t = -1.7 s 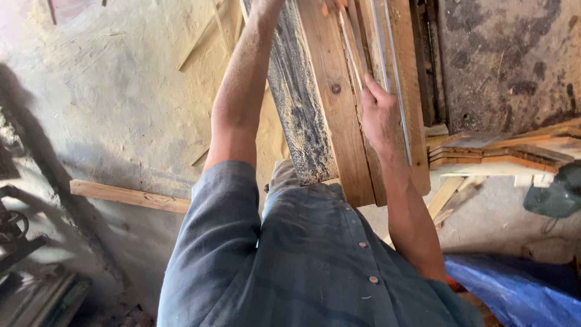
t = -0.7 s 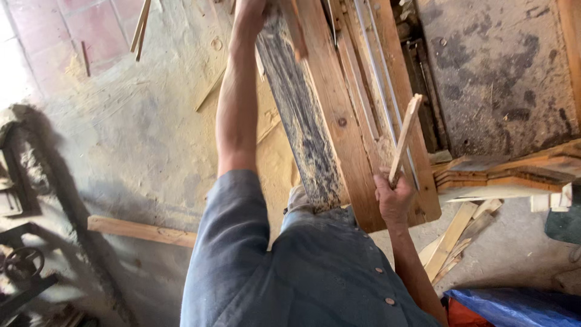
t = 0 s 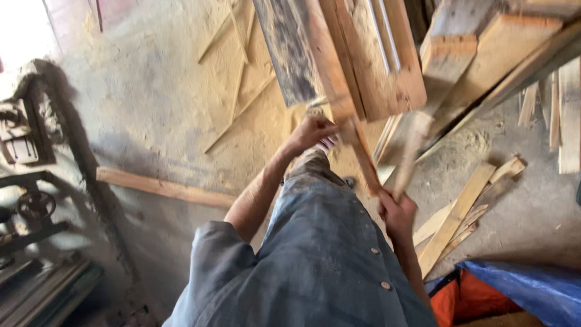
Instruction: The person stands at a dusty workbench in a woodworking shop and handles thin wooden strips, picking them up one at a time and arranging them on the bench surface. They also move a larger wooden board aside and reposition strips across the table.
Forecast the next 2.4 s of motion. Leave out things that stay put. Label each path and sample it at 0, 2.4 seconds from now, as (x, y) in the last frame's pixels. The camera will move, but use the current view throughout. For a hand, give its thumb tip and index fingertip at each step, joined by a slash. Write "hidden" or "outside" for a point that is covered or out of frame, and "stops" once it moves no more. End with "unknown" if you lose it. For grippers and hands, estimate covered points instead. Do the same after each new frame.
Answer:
short pale wooden push stick: (410, 156) (446, 232)
long dark notched wooden strip: (345, 114) (368, 139)
left hand: (332, 122)/(333, 122) (347, 60)/(339, 35)
right hand: (382, 195)/(378, 193) (410, 250)/(413, 245)

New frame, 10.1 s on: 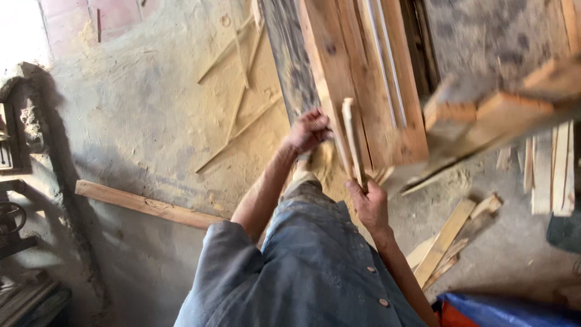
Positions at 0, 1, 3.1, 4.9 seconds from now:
short pale wooden push stick: (353, 144) outside (448, 314) (436, 276)
long dark notched wooden strip: (330, 104) (377, 214) (370, 194) (363, 169)
left hand: (326, 116)/(331, 112) (367, 118)/(350, 94) unknown
right hand: (347, 181)/(349, 179) outside outside (402, 294)/(401, 298)

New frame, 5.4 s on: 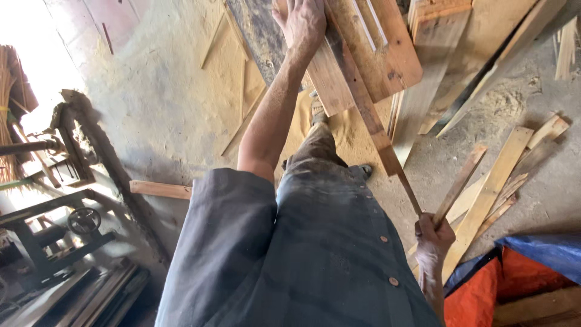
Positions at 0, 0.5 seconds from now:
short pale wooden push stick: (459, 185) (437, 144)
long dark notched wooden strip: (361, 100) (354, 78)
right hand: (423, 213)/(422, 215) (408, 178)/(407, 184)

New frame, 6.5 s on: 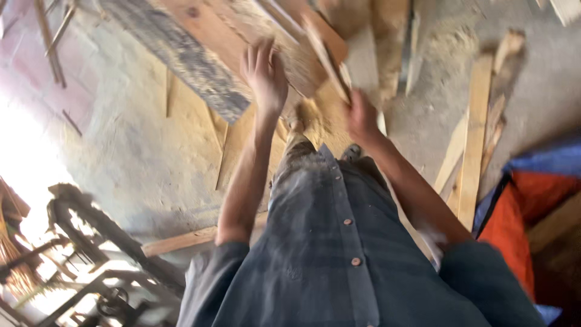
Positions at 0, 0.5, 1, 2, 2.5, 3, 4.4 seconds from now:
short pale wooden push stick: (327, 60) (437, 250) (511, 248) hidden hidden (473, 296) (511, 226)
wide pale knotted wooden board: hidden hidden hidden (424, 236) (297, 197) (317, 206) (336, 146)
right hand: (341, 102)/(345, 89) (412, 254)/(411, 258) (463, 242)/(456, 242) (486, 304)/(490, 307) (443, 264)/(448, 264) (431, 284)/(428, 286) (458, 229)/(453, 231)

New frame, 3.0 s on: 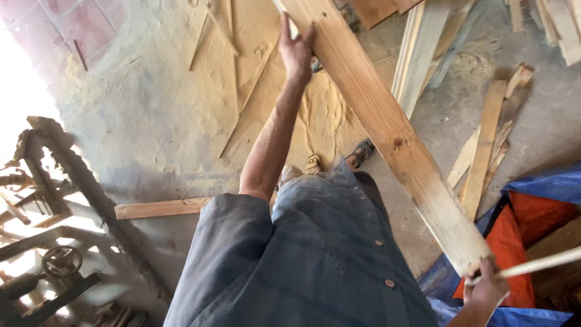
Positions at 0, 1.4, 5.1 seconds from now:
short pale wooden push stick: (540, 263) outside outside
wide pale knotted wooden board: (395, 142) (431, 79) outside
left hand: (313, 23)/(283, 6) outside unknown
right hand: (488, 254)/(483, 257) (527, 194)/(519, 198) (416, 25)/(412, 36)

